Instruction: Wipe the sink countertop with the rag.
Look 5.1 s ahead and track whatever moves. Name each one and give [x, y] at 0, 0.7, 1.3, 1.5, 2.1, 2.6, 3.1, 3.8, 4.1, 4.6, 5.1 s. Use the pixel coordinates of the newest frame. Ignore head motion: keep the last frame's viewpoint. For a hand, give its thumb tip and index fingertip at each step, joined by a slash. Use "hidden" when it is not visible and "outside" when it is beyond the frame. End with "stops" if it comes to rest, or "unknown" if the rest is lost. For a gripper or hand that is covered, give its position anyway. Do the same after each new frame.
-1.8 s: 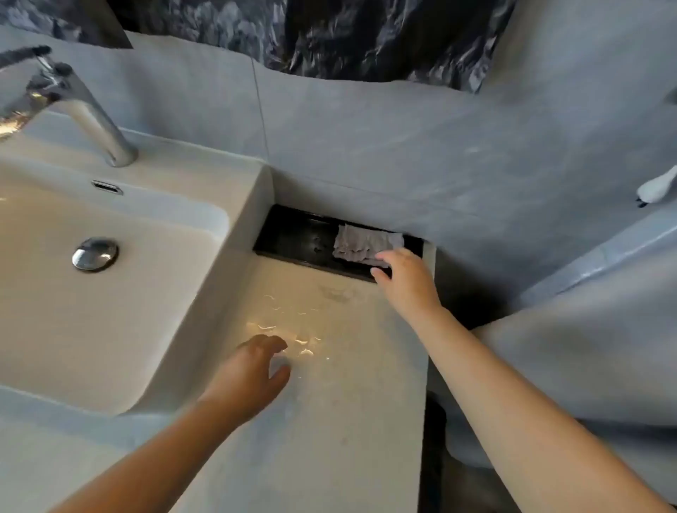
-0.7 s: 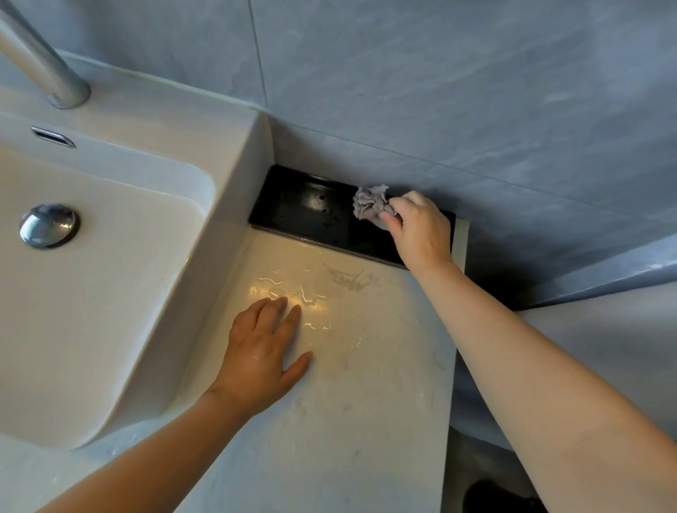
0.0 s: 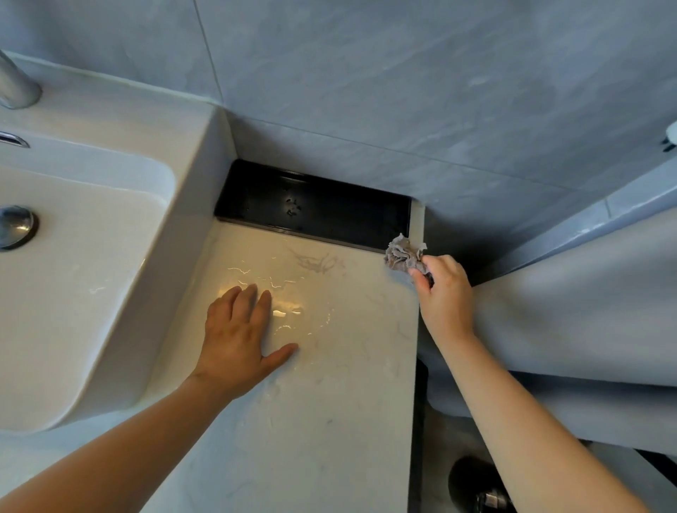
small gray rag: [406, 257] [384, 287] [385, 265] [367, 261] [326, 324] [328, 254] [297, 300] [296, 246] [274, 273] [265, 297] [256, 253]
left hand: [295, 341]/[267, 292] [296, 346]/[265, 295] [295, 348]/[265, 294] [295, 347]/[264, 295] [248, 353]/[224, 319] [238, 361]/[216, 327] [236, 365]/[215, 322] [219, 394]/[200, 355] [218, 397]/[198, 355] [195, 424]/[182, 383] [191, 438]/[185, 399]
right hand: [412, 271]/[419, 266] [390, 304]/[397, 290] [393, 280]/[395, 273] [374, 275]/[379, 265] [334, 339]/[340, 333] [337, 266]/[341, 260] [308, 314]/[313, 303] [305, 258]/[310, 251] [287, 286]/[290, 274] [277, 309]/[280, 312] [267, 264]/[271, 255]

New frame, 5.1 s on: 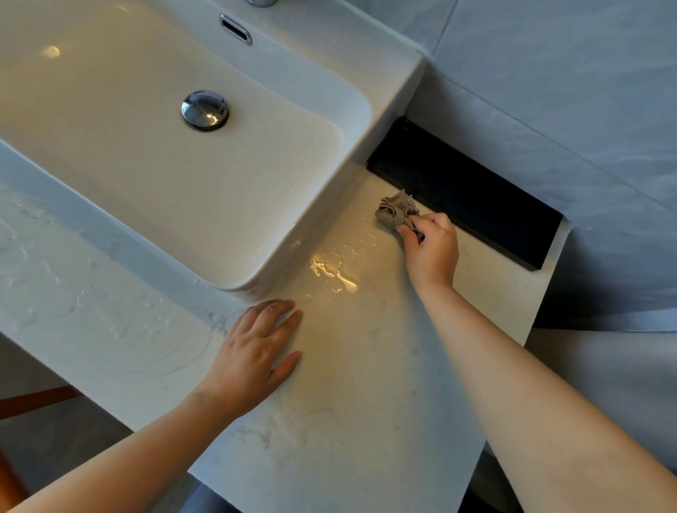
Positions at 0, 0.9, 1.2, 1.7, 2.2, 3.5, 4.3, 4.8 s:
small gray rag: [398, 212] [375, 187] [351, 214] [344, 252] [370, 182] [329, 230] [427, 273] [362, 322]
left hand: [299, 350]/[297, 315] [300, 353]/[295, 314] [291, 356]/[288, 318] [266, 359]/[255, 320] [268, 358]/[256, 320] [260, 371]/[254, 320] [257, 374]/[253, 320] [283, 377]/[288, 333]
right hand: [403, 226]/[406, 219] [381, 201]/[384, 196] [361, 228]/[364, 222] [353, 269]/[354, 276] [369, 198]/[374, 198] [334, 248]/[335, 243] [428, 288]/[434, 284] [364, 340]/[368, 338]

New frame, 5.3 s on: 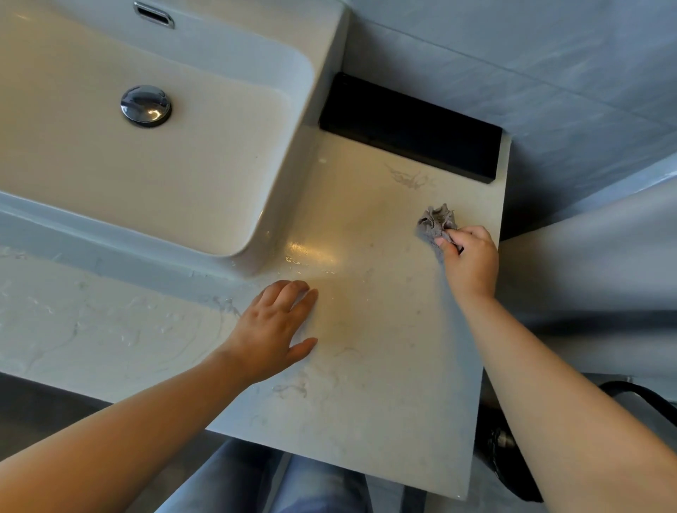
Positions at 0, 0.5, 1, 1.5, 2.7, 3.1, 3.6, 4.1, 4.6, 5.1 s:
small gray rag: [437, 224] [395, 284] [478, 246] [433, 293] [406, 356] [410, 250] [354, 332] [382, 235] [327, 309] [348, 236]
left hand: [316, 339]/[307, 297] [318, 346]/[307, 297] [326, 355]/[309, 297] [354, 376]/[337, 326] [327, 409]/[301, 360] [296, 411]/[266, 363] [285, 411]/[265, 363] [286, 411]/[266, 361] [284, 411]/[264, 360] [279, 410]/[263, 361]
right hand: [443, 237]/[448, 232] [399, 302]/[403, 296] [478, 260]/[481, 258] [435, 311]/[439, 305] [410, 376]/[413, 370] [417, 264]/[419, 266] [361, 352]/[365, 345] [386, 245]/[389, 255] [336, 329]/[339, 323] [353, 249]/[357, 252]

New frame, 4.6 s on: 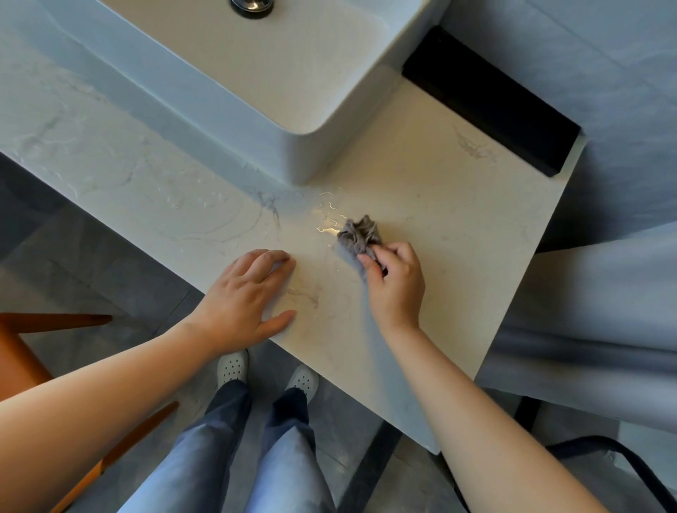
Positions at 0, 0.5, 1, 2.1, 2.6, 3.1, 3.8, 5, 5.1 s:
small gray rag: [360, 237] [402, 173] [336, 220] [299, 215] [339, 167] [314, 186] [353, 218] [374, 387] [386, 390]
left hand: [294, 312]/[287, 265] [290, 307]/[286, 265] [259, 283]/[252, 252] [240, 291]/[235, 248] [240, 292]/[236, 248] [236, 295]/[235, 249] [237, 297]/[233, 249] [304, 375]/[304, 325] [305, 376]/[304, 324]
right hand: [363, 257]/[366, 255] [403, 186]/[405, 193] [337, 241]/[347, 234] [301, 234]/[307, 226] [339, 181]/[345, 179] [308, 205]/[316, 198] [355, 234]/[359, 232] [371, 406]/[377, 397] [382, 409]/[386, 403]

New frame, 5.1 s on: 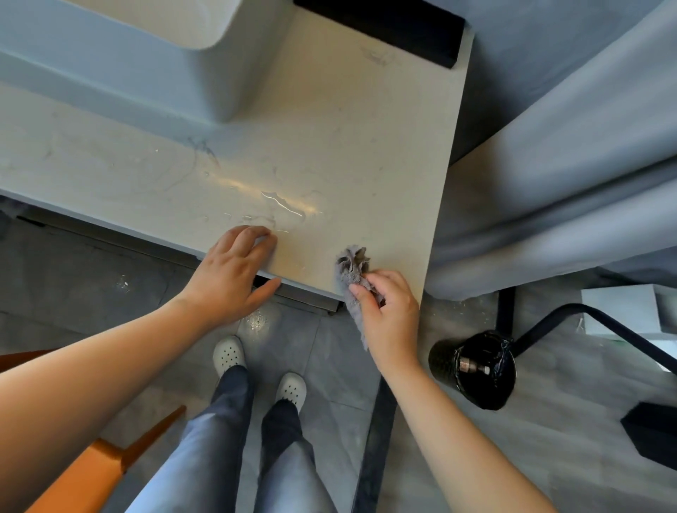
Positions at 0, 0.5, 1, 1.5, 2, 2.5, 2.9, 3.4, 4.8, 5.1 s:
small gray rag: [354, 270] [370, 204] [309, 261] [347, 171] [270, 258] [321, 147] [259, 212] [282, 161] [224, 123] [196, 165]
left hand: [280, 280]/[268, 244] [278, 278]/[269, 245] [262, 269]/[266, 243] [215, 250]/[206, 222] [211, 242]/[203, 213] [209, 245]/[203, 214] [206, 245]/[199, 211] [167, 227]/[136, 188] [146, 231]/[142, 191] [146, 232]/[143, 194]
right hand: [355, 286]/[357, 281] [371, 218]/[376, 213] [312, 276]/[316, 268] [350, 187]/[354, 184] [274, 273]/[278, 266] [324, 161]/[330, 159] [263, 230]/[269, 221] [284, 176]/[291, 173] [232, 137]/[236, 129] [206, 183]/[211, 174]

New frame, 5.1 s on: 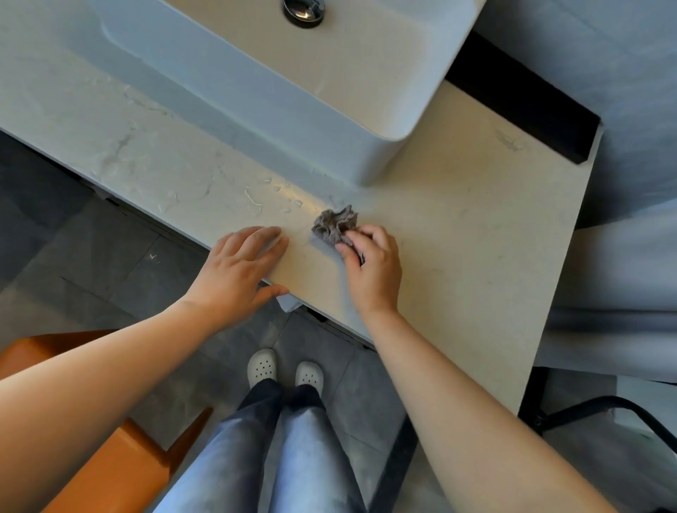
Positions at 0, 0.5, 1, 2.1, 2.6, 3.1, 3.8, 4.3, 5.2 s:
small gray rag: [335, 226] [317, 267] [333, 185] [310, 167] [300, 172] [226, 257] [284, 152] [211, 221] [251, 135]
left hand: [286, 289]/[281, 244] [248, 281]/[227, 241] [245, 278]/[229, 238] [187, 234]/[169, 200] [184, 232]/[167, 207] [165, 224]/[168, 204] [168, 228]/[171, 200] [137, 206]/[122, 160] [130, 205]/[122, 162]
right hand: [341, 246]/[346, 236] [324, 282]/[325, 276] [341, 202]/[342, 193] [318, 187]/[320, 179] [303, 189]/[307, 182] [238, 267]/[235, 257] [285, 166]/[292, 161] [221, 238]/[224, 226] [253, 150]/[261, 145]

